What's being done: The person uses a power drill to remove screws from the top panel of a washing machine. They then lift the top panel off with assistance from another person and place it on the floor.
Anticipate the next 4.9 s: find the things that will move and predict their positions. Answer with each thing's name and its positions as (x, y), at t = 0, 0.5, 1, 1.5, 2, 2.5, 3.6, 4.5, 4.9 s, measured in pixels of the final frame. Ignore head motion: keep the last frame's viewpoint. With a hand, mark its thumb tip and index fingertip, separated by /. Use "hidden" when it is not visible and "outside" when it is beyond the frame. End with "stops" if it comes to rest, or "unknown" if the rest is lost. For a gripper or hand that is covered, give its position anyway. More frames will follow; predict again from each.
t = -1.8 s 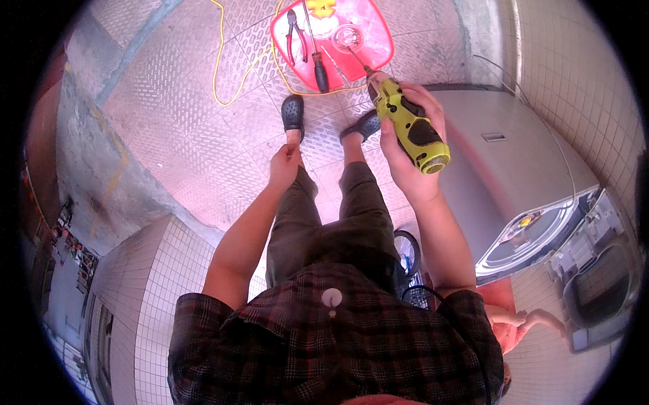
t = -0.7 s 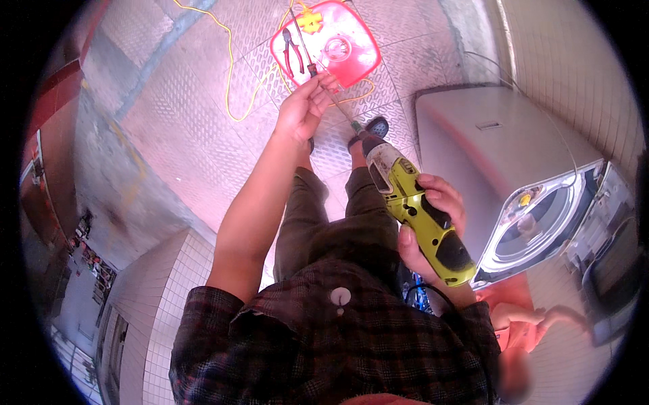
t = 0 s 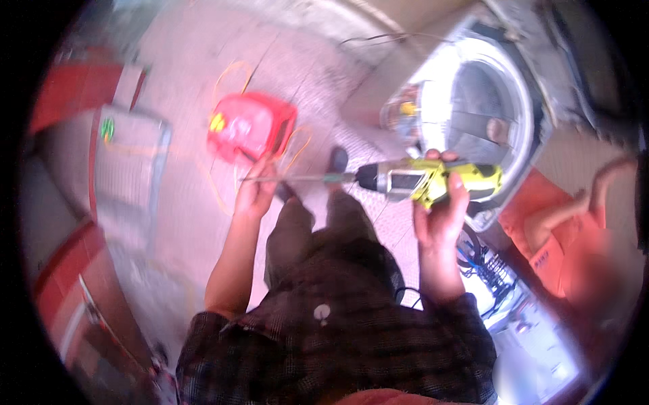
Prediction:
yellow-green cordless drill: (424, 181) (536, 274) (541, 259) (497, 256) (573, 223) (628, 197) (637, 184) hidden hidden
left hand: (262, 161)/(268, 155) (443, 83)/(452, 89) (462, 55)/(467, 60) (539, 67)/(538, 73) unknown
right hand: (458, 181)/(446, 159) (537, 298)/(546, 271) (533, 288)/(547, 253) (498, 290)/(495, 247) (552, 254)/(567, 236) (615, 212)/(620, 210) (626, 195)/(631, 198) unknown

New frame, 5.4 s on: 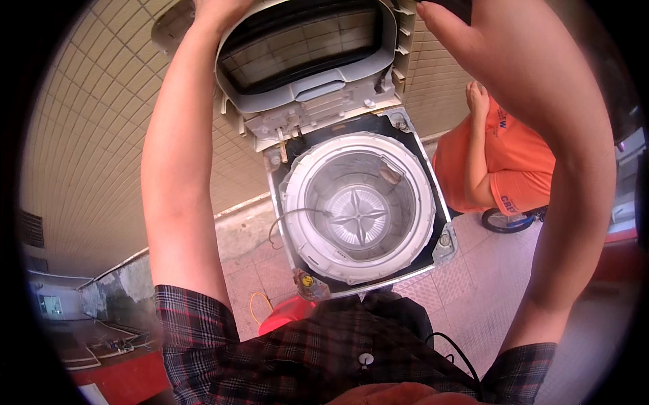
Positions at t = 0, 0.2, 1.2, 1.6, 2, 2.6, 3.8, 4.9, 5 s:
yellow-green cordless drill: (456, 8) (456, 8) (457, 10) (439, 20) (451, 107) (334, 351) (277, 357) stops
left hand: outside outside outside outside (305, 142)/(290, 121) (323, 343)/(329, 332) (418, 379)/(418, 377) (410, 384)/(417, 382) (409, 384)/(416, 382)
right hand: (447, 25)/outside (444, 22)/outside (440, 2)/outside (453, 31)/(456, 3) (471, 174)/(482, 115) (346, 366)/(327, 336) (283, 359)/(269, 355) (286, 361)/(272, 359) (287, 362)/(273, 360)

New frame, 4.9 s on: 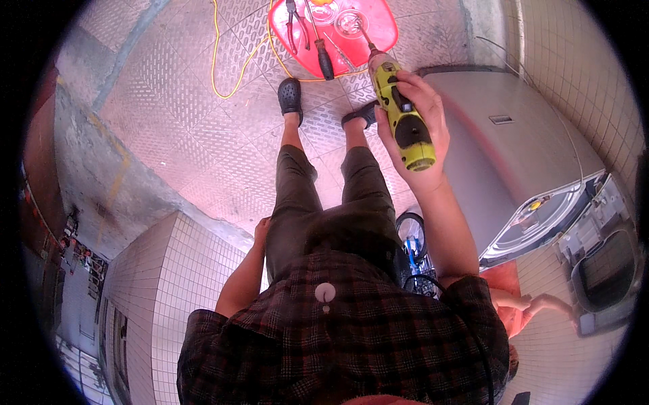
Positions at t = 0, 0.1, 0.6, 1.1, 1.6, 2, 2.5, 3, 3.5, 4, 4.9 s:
yellow-green cordless drill: (399, 106) (398, 111) (386, 119) (383, 114) (381, 113) (383, 118) (402, 190) (403, 235) (437, 229) (455, 241) (499, 349)
left hand: (270, 216)/(271, 217) (271, 217)/(271, 217) (269, 217)/(271, 217) (269, 216)/(271, 217) (268, 215)/(270, 216) (267, 216)/(266, 215) (301, 90)/(297, 75) (319, 71)/(318, 60) (304, 80)/(312, 78) (299, 71)/(311, 73) (585, 221)/(581, 219)
right hand: (379, 110)/(401, 84) (378, 116)/(400, 90) (368, 126)/(386, 100) (366, 122)/(380, 96) (364, 123)/(377, 94) (365, 129)/(380, 101) (376, 204)/(404, 190) (380, 256)/(408, 249) (412, 256)/(456, 229) (443, 272)/(481, 246) (485, 369)/(512, 334)

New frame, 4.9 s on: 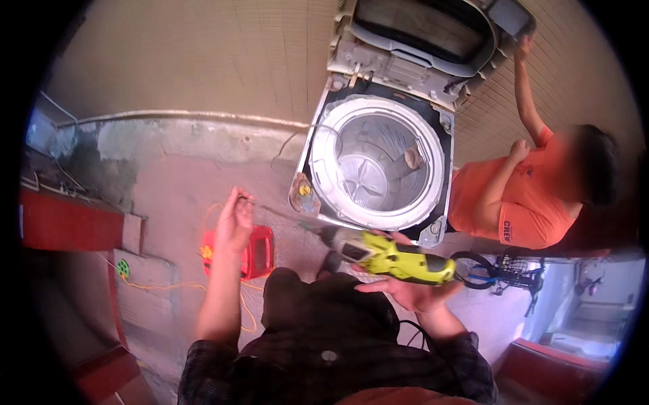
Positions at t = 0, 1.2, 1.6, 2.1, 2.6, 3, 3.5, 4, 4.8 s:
yellow-green cordless drill: (390, 257) (436, 219) (421, 114) (437, 19) (435, 1) outside outside outside (455, 15)
left hand: (232, 191)/(238, 189) (396, 15)/(411, 23) outside outside outside stops
right hand: (462, 281)/(390, 231) (446, 254)/(442, 210) (422, 148)/(441, 117) (431, 36)/(451, 33) (431, 15)/(450, 17) (424, 9)/(442, 12) outside/(449, 3) outside (485, 51)/(495, 43)

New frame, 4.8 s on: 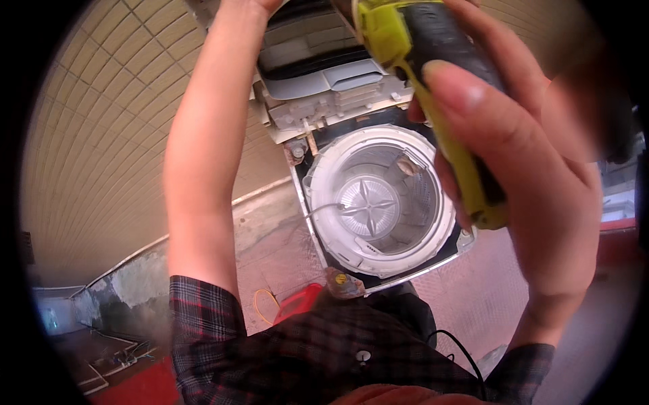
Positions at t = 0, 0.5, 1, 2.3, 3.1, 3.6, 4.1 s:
yellow-green cordless drill: (416, 51) (433, 52) (455, 19) outside outside outside (440, 104)
right hand: (499, 132)/(492, 75) (485, 93)/(481, 39) (489, 15)/outside (428, 36)/outside (403, 35)/outside (404, 47)/outside (459, 206)/(456, 101)

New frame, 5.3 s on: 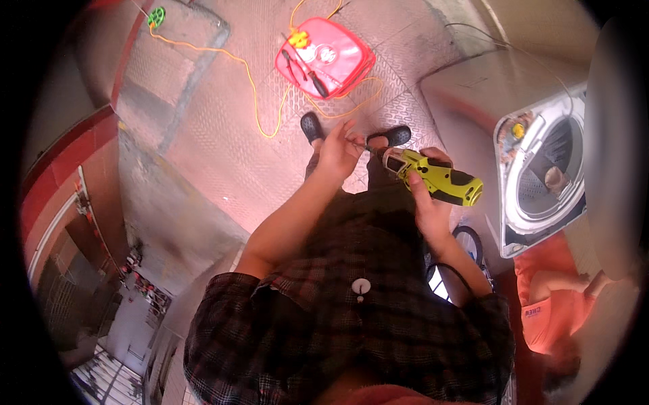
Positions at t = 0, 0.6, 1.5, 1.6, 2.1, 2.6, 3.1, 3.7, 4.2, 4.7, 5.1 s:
yellow-green cordless drill: (431, 175) (352, 94) (339, 92) (339, 93) (330, 106) (338, 122) (350, 98) (339, 89) (350, 137) (429, 205) (517, 296)
left hand: (341, 119)/(357, 120) (294, 215)/(301, 222) (306, 227)/(307, 224) (305, 227)/(306, 225) (295, 163)/(297, 162) (318, 53)/(325, 55) (320, 56)/(323, 58) (322, 118)/(326, 118) (303, 56)/(319, 53) (324, 41)/(337, 35) (480, 37)/(487, 35)
right hand: (412, 175)/(427, 152) (343, 101)/(349, 77) (332, 95)/(331, 73) (332, 98)/(331, 77) (326, 114)/(322, 92) (331, 137)/(330, 113) (342, 110)/(344, 87) (333, 99)/(332, 76) (345, 165)/(357, 130) (409, 235)/(448, 209) (489, 313)/(524, 304)

